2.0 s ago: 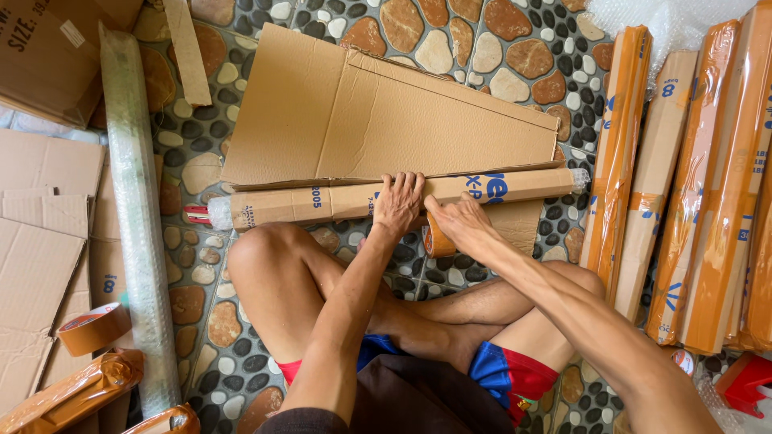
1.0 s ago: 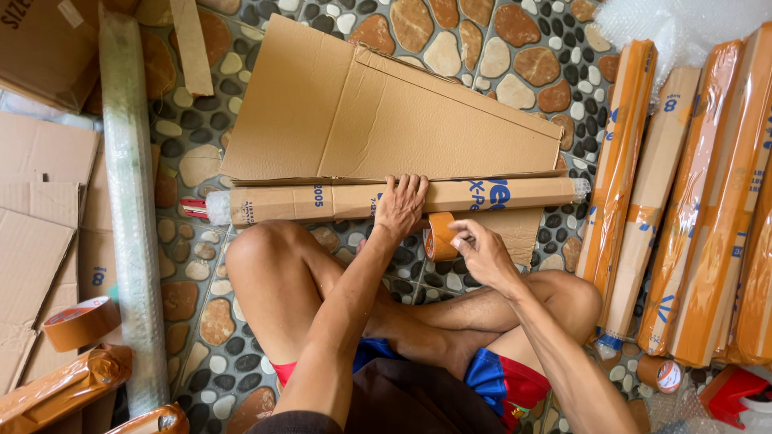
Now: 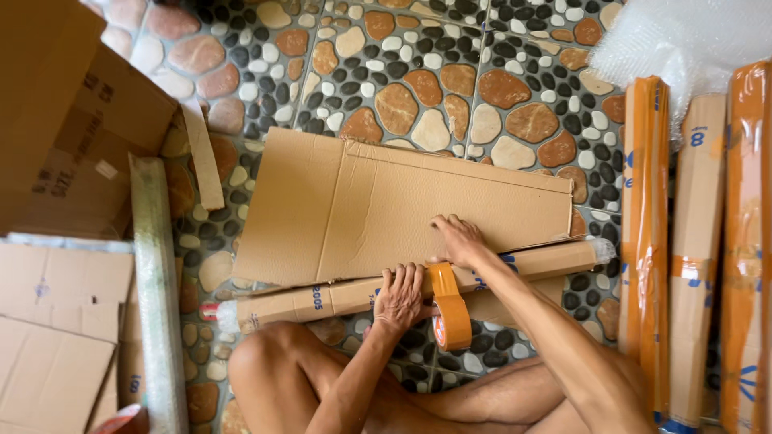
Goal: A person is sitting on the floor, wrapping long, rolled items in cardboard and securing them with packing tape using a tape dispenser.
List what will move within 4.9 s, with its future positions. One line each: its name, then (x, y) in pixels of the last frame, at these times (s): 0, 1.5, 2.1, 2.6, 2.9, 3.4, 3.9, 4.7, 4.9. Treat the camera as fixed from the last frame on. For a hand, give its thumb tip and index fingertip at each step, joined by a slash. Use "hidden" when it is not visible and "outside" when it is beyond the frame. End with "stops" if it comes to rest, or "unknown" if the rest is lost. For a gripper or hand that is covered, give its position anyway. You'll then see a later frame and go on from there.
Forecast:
long cardboard-wrapped package: (413, 287) (494, 325) (374, 264) (369, 269) (367, 264) (379, 269) (386, 279) (385, 267) (404, 270)
orange packing tape roll: (451, 322) (489, 359) (395, 322) (412, 316) (578, 311) (570, 289) (591, 310) (524, 324) (524, 318)
left hand: (442, 324)/(417, 275) (461, 357)/(467, 378) (406, 297)/(400, 257) (400, 287)/(386, 257) (393, 276)/(386, 253) (456, 297)/(454, 269) (546, 328)/(542, 285) (562, 287)/(533, 276) (545, 338)/(531, 296)
right hand: (426, 262)/(427, 233) (464, 357)/(473, 349) (384, 313)/(388, 309) (411, 347)/(415, 330) (552, 323)/(566, 314) (542, 299)/(571, 294) (578, 304)/(601, 310) (576, 304)/(543, 317) (572, 300)/(538, 301)

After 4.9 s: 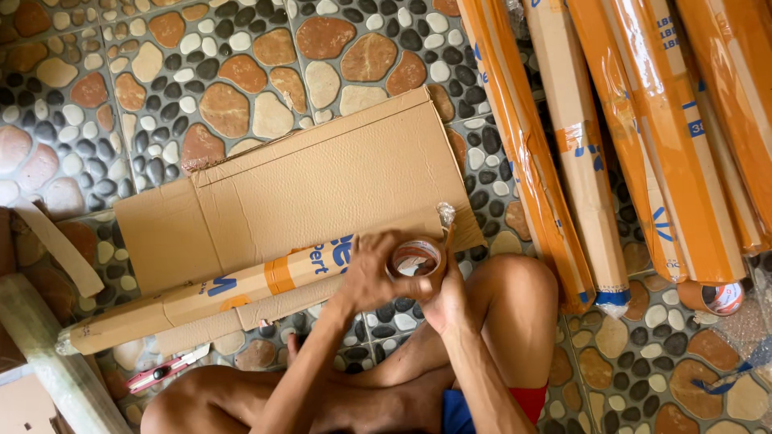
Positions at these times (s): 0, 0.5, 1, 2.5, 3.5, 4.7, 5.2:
long cardboard-wrapped package: (263, 280) (263, 279) (340, 255) (335, 255) (300, 294) (241, 290) (230, 294)
orange packing tape roll: (416, 265) (410, 244) (474, 208) (119, 347) (93, 300) (107, 295) (91, 298)
left hand: (429, 280)/(414, 242) (423, 259)/(399, 259) (488, 220)/(467, 226) (97, 317)/(120, 319) (155, 289)/(134, 302) (167, 285)/(155, 292) (152, 293)/(145, 306)
right hand: (449, 230)/(422, 244) (420, 248)/(408, 208) (481, 236)/(485, 198) (300, 350)/(269, 376) (302, 241)/(320, 218) (111, 292)/(148, 275) (56, 306)/(94, 291)

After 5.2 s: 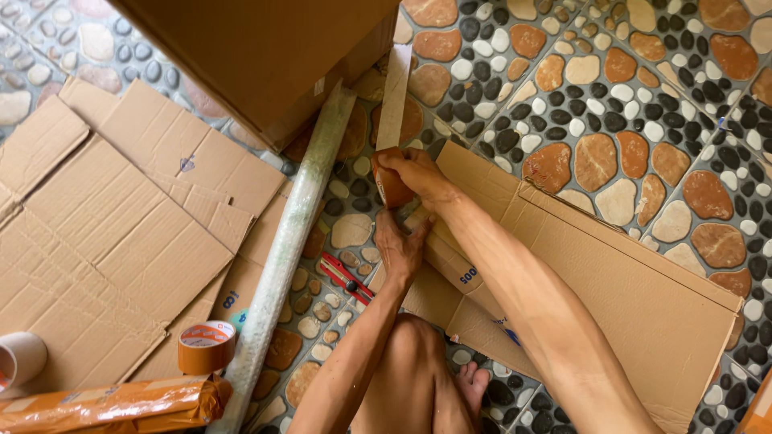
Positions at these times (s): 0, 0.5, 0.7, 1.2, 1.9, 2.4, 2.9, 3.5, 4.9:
long cardboard-wrapped package: (495, 295) (530, 342) (558, 361) (565, 364) (523, 314) (535, 319) (588, 336) (663, 369) (617, 366)
orange packing tape roll: (392, 178) (471, 243) (480, 260) (486, 263) outside outside outside outside outside
left hand: (433, 224)/(400, 218) (420, 233)/(389, 208) (422, 232)/(409, 207) (417, 277)/(445, 221) (398, 270)/(427, 211) (522, 362)/(570, 318) (647, 430)/(713, 405) outside/(724, 428) outside
right hand: (380, 162)/(388, 170) (453, 236)/(464, 236) (472, 265)/(479, 263) (475, 268)/(484, 266) (731, 431)/outside (723, 430)/outside outside outside outside/(743, 427)

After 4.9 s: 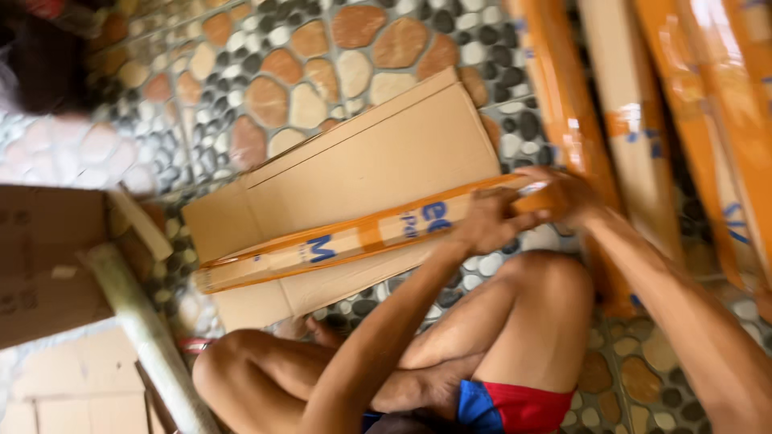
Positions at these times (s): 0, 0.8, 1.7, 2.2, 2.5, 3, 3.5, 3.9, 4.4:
long cardboard-wrapped package: (368, 234) (353, 224) (383, 221) (403, 223) (404, 219) (365, 246) (386, 220) (354, 239) (285, 266)
orange packing tape roll: (534, 203) (128, 309) (116, 287) (175, 287) (181, 297) (158, 293) (147, 281) (131, 262) (141, 254)
left hand: (547, 222)/(526, 218) (170, 301)/(144, 311) (146, 276)/(119, 288) (197, 276)/(176, 283) (185, 271)/(181, 273) (131, 277)/(140, 279) (157, 267)/(153, 279) (134, 262)/(135, 256) (187, 244)/(158, 253)
right hand: (520, 221)/(508, 170) (333, 321)/(287, 340) (408, 261)/(405, 255) (533, 212)/(517, 158) (533, 210)/(542, 167) (469, 208)/(501, 250) (493, 210)/(516, 209) (400, 263)/(401, 223) (161, 259)/(175, 231)

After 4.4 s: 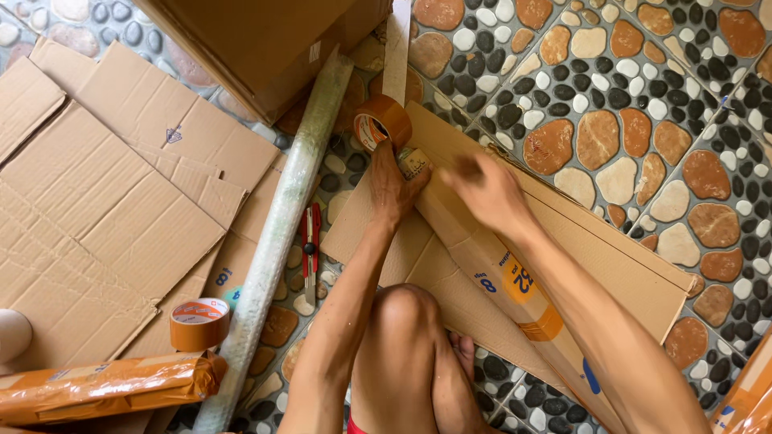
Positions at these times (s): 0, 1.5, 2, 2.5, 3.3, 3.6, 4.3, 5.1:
long cardboard-wrapped package: (531, 307) (550, 301) (440, 234) (451, 251) (564, 296) (573, 297) (520, 260) (598, 317)
orange packing tape roll: (381, 125) (510, 201) (648, 361) (664, 430) (685, 430) outside (640, 425) (647, 427)
red utility knife: (310, 248) (310, 248) (310, 248) (310, 248) (310, 248) (310, 248) (408, 310) (570, 412)
left hand: (433, 170)/(395, 143) (434, 203)/(450, 138) (403, 159)/(419, 118) (404, 191)/(431, 136) (651, 428)/(706, 422) outside (353, 257)/(332, 260) (548, 399)/(549, 412)
right hand: (446, 182)/(461, 162) (495, 204)/(503, 211) (626, 367)/(626, 351) (640, 425)/outside (673, 433)/outside outside (629, 415)/(637, 421) outside

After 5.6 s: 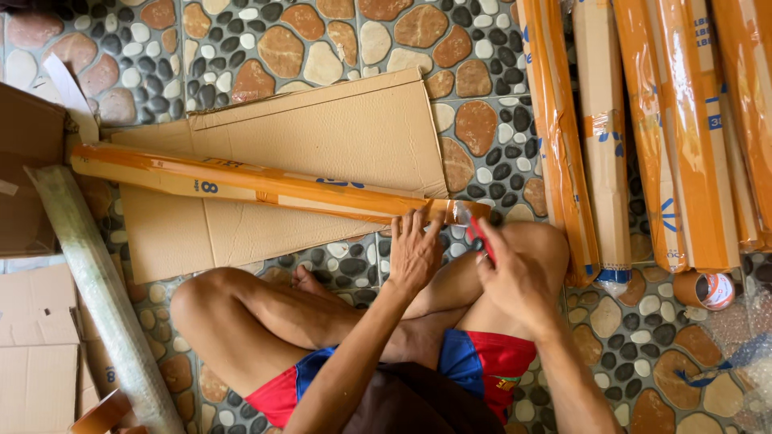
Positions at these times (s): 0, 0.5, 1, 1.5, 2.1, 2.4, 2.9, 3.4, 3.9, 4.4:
long cardboard-wrapped package: (263, 186) (263, 186) (261, 186) (266, 181) (375, 214) (386, 219) (379, 195) (377, 189) (366, 196) (328, 196)
orange packing tape roll: (475, 215) (475, 215) (475, 215) (486, 215) (528, 211) (438, 154) (419, 144) (419, 144) (415, 143) (416, 175)
red utility knife: (479, 234) (456, 217) (473, 160) (486, 137) stops
narrow cardboard strip: (72, 99) (72, 99) (72, 99) (72, 99) (148, 166) (154, 184) (130, 210) (133, 197) (132, 204) (132, 219)
left hand: (437, 247)/(443, 221) (443, 260)/(455, 226) (449, 266)/(462, 223) (423, 222)/(440, 205) (427, 225)/(444, 186) (272, 271)/(276, 210) (303, 248)/(292, 200) (316, 231)/(308, 199) (319, 221)/(312, 195) (279, 232)/(276, 201)
right hand: (482, 267)/(482, 226) (454, 244)/(453, 222) (471, 188)/(473, 162) (487, 243)/(501, 212) (524, 231)/(559, 209) (432, 180)/(444, 147) (353, 222)/(353, 192) (343, 225)/(324, 192) (350, 182)/(366, 152) (393, 188)/(396, 182)

